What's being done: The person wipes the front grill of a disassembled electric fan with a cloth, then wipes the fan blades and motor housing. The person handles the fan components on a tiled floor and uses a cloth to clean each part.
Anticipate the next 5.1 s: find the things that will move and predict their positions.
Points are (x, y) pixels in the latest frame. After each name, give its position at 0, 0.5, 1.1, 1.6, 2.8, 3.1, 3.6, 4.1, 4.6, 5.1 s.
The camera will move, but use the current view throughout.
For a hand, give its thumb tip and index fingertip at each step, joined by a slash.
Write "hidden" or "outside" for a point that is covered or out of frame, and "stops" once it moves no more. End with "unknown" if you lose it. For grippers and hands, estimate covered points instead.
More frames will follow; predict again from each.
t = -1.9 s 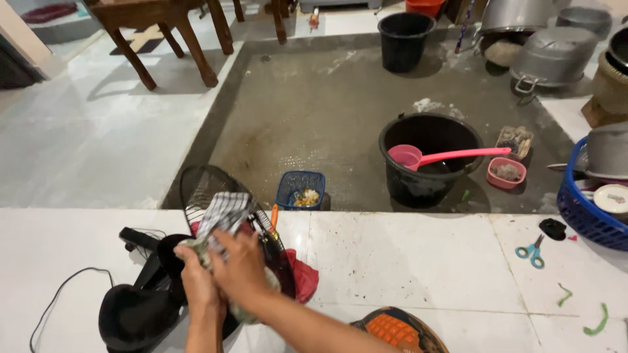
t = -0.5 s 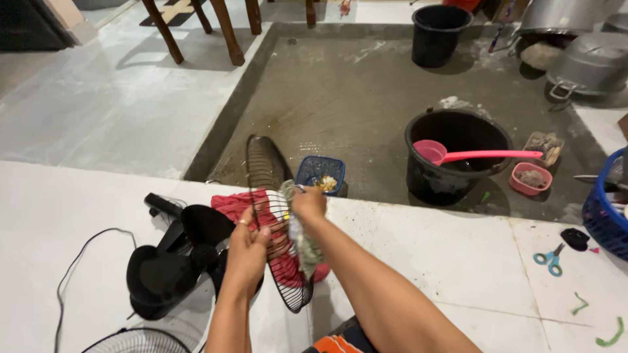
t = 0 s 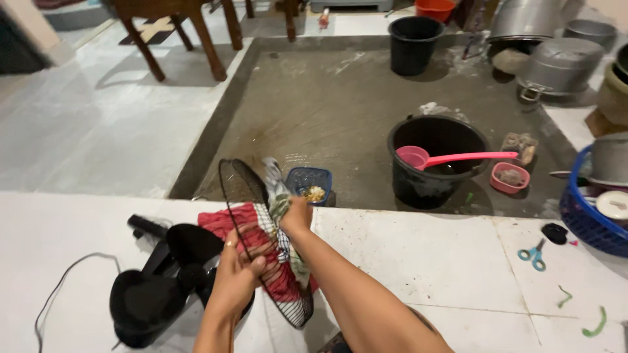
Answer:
black wire fan grill with open ring hub: (265, 240) (266, 241) (250, 249) (254, 249) (249, 261) (248, 264) (248, 259) (245, 238) (252, 243) (252, 244)
black-and-white checkered cloth: (277, 181) (267, 179) (261, 194) (223, 206) (229, 196) (223, 206) (261, 211) (203, 238) (269, 214) (229, 215)
green striped cloth: (294, 250) (289, 259) (267, 247) (278, 265) (222, 248) (260, 257) (273, 269) (272, 270) (283, 272) (262, 263)
left hand: (262, 258)/(246, 226) (261, 259)/(250, 227) (218, 231)/(230, 229) (205, 237)/(236, 229) (198, 243)/(220, 234) (208, 239)/(228, 235) (210, 232)/(222, 224) (212, 240)/(223, 227) (240, 255)/(235, 233) (244, 262)/(233, 232)
right hand: (279, 198)/(282, 192) (275, 205)/(276, 203) (253, 198)/(266, 187) (224, 238)/(225, 209) (223, 221)/(230, 213) (252, 214)/(256, 212) (256, 219)/(260, 227) (214, 256)/(217, 243) (267, 225)/(273, 222) (254, 210)/(259, 198)

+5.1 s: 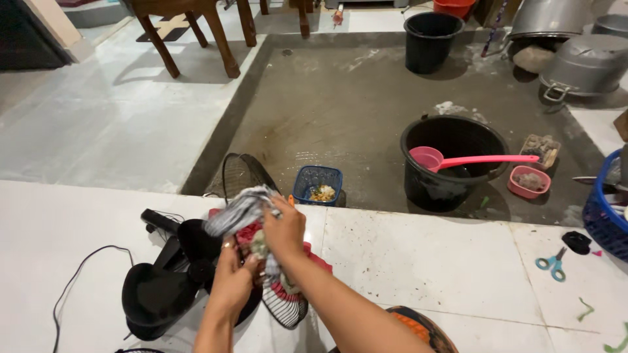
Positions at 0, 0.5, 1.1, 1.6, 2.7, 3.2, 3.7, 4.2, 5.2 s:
black wire fan grill with open ring hub: (263, 240) (266, 239) (259, 255) (266, 251) (272, 261) (263, 253) (277, 234) (278, 253) (266, 223)
black-and-white checkered cloth: (240, 211) (242, 201) (282, 232) (231, 211) (234, 206) (294, 231) (304, 198) (247, 190) (279, 192)
green striped cloth: (273, 260) (256, 243) (311, 264) (271, 192) (306, 228) (305, 232) (303, 238) (301, 245) hidden
left hand: (255, 258)/(244, 228) (259, 261)/(243, 223) (241, 236)/(238, 230) (255, 261)/(251, 248) (268, 262)/(258, 240) (257, 259)/(243, 230) (280, 256)/(286, 242) (276, 239)/(272, 228) (257, 238)/(260, 230)
right hand: (265, 206)/(270, 194) (260, 210)/(251, 190) (284, 222)/(289, 218) (260, 208)/(262, 192) (251, 192)/(254, 193) (295, 245)/(289, 256) (304, 196)/(308, 195) (243, 179)/(246, 167) (297, 206)/(300, 202)

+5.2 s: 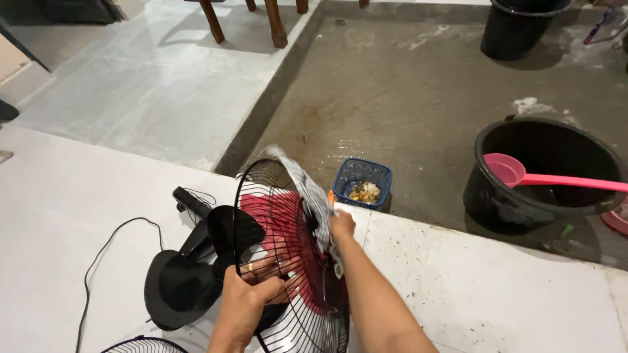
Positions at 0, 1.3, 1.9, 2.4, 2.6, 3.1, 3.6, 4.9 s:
black wire fan grill with open ring hub: (292, 260) (340, 225) (284, 218) (133, 317) outside outside outside outside
black-and-white checkered cloth: (312, 196) (413, 267) (362, 268) (219, 352) outside outside outside outside
green striped cloth: hidden (432, 317) (385, 319) outside outside outside outside outside
left hand: (280, 280)/(284, 268) (377, 307)/(382, 301) (202, 304)/(114, 340) outside outside outside outside outside
right hand: (331, 215)/(334, 210) (413, 241)/(411, 238) (370, 256)/(365, 246) (218, 345)/(202, 330) outside outside outside (154, 337)/(173, 341)

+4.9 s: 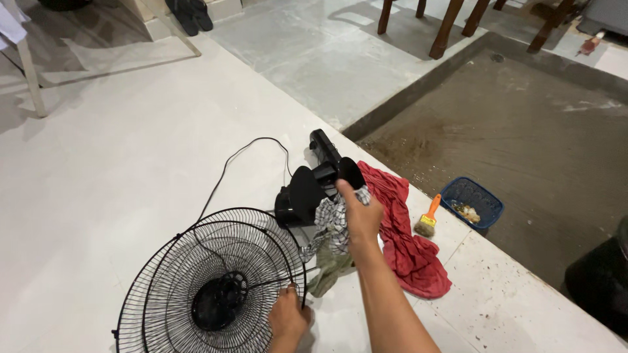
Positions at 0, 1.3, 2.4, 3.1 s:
black wire fan grill with open ring hub: (216, 289) (206, 275) stops
black-and-white checkered cloth: (336, 218) (227, 285) (367, 237) (360, 198)
green striped cloth: (332, 267) (243, 320) (389, 257) (379, 188)
left hand: (308, 307)/(292, 287) (219, 285)/(228, 280) (332, 236)/(331, 229) (331, 236)/(322, 221)
right hand: (343, 184)/(344, 196) (221, 287)/(242, 271) (379, 239)/(383, 225) (375, 209)/(378, 196)

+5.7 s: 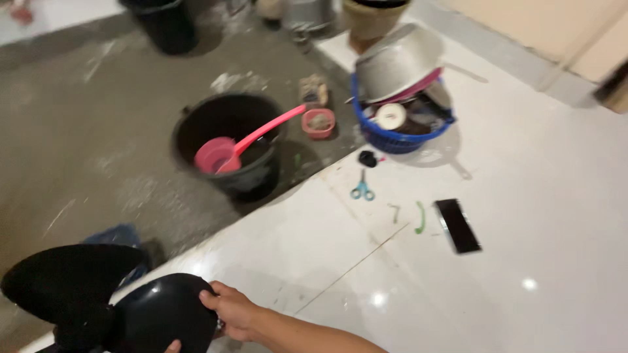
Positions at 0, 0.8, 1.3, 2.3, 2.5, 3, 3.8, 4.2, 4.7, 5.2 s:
black three-blade fan propeller: (88, 324) (318, 143) (324, 144) (304, 148) (300, 147) (184, 171) outside outside hidden hidden
small black fan blade cap: (370, 161) (371, 165) hidden hidden (354, 168) (293, 234) outside outside outside outside
black plastic ring nut: (365, 156) (368, 164) hidden hidden (352, 173) (290, 240) outside outside outside outside
left hand: (151, 328)/(133, 313) (343, 196)/(327, 187) (347, 192)/(332, 188) (328, 192)/(304, 188) (324, 194)/(300, 190) (240, 222)/(223, 217) outside outside outside outside
right hand: (197, 291)/(191, 291) (362, 183)/(361, 177) (361, 186)/(358, 175) (357, 190)/(355, 178) (352, 184)/(351, 172) (264, 195)/(258, 197) outside outside outside outside

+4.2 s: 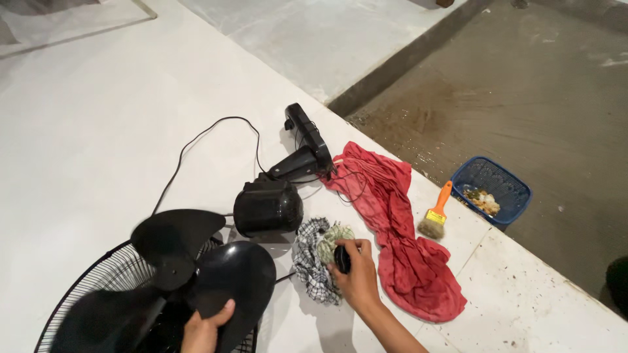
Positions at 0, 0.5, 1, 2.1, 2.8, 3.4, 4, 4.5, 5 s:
green striped cloth: (336, 241) (336, 241) (336, 241) (341, 231) (366, 243) (326, 233) (347, 232) (336, 225) (367, 224)
small black fan blade cap: (341, 259) (320, 270) (320, 271) (318, 248) (304, 255) hidden hidden hidden (309, 247)
black plastic ring nut: (341, 259) (321, 270) (321, 272) hidden (319, 273) stops
left hand: (233, 298)/(227, 291) (254, 304)/(247, 292) (312, 321)/(314, 316) (326, 251)/(324, 236) (309, 252)/(301, 244) (317, 251)/(318, 236) (325, 256)/(326, 240) (318, 239)/(332, 237) (298, 239)/(316, 233)
right hand: (328, 264)/(337, 242) (309, 284)/(317, 255) (310, 285)/(315, 260) (339, 255)/(344, 238) (386, 235)/(380, 228) (329, 221)/(332, 228) (351, 216)/(344, 220) (344, 217)/(332, 220) (373, 231)/(370, 216)

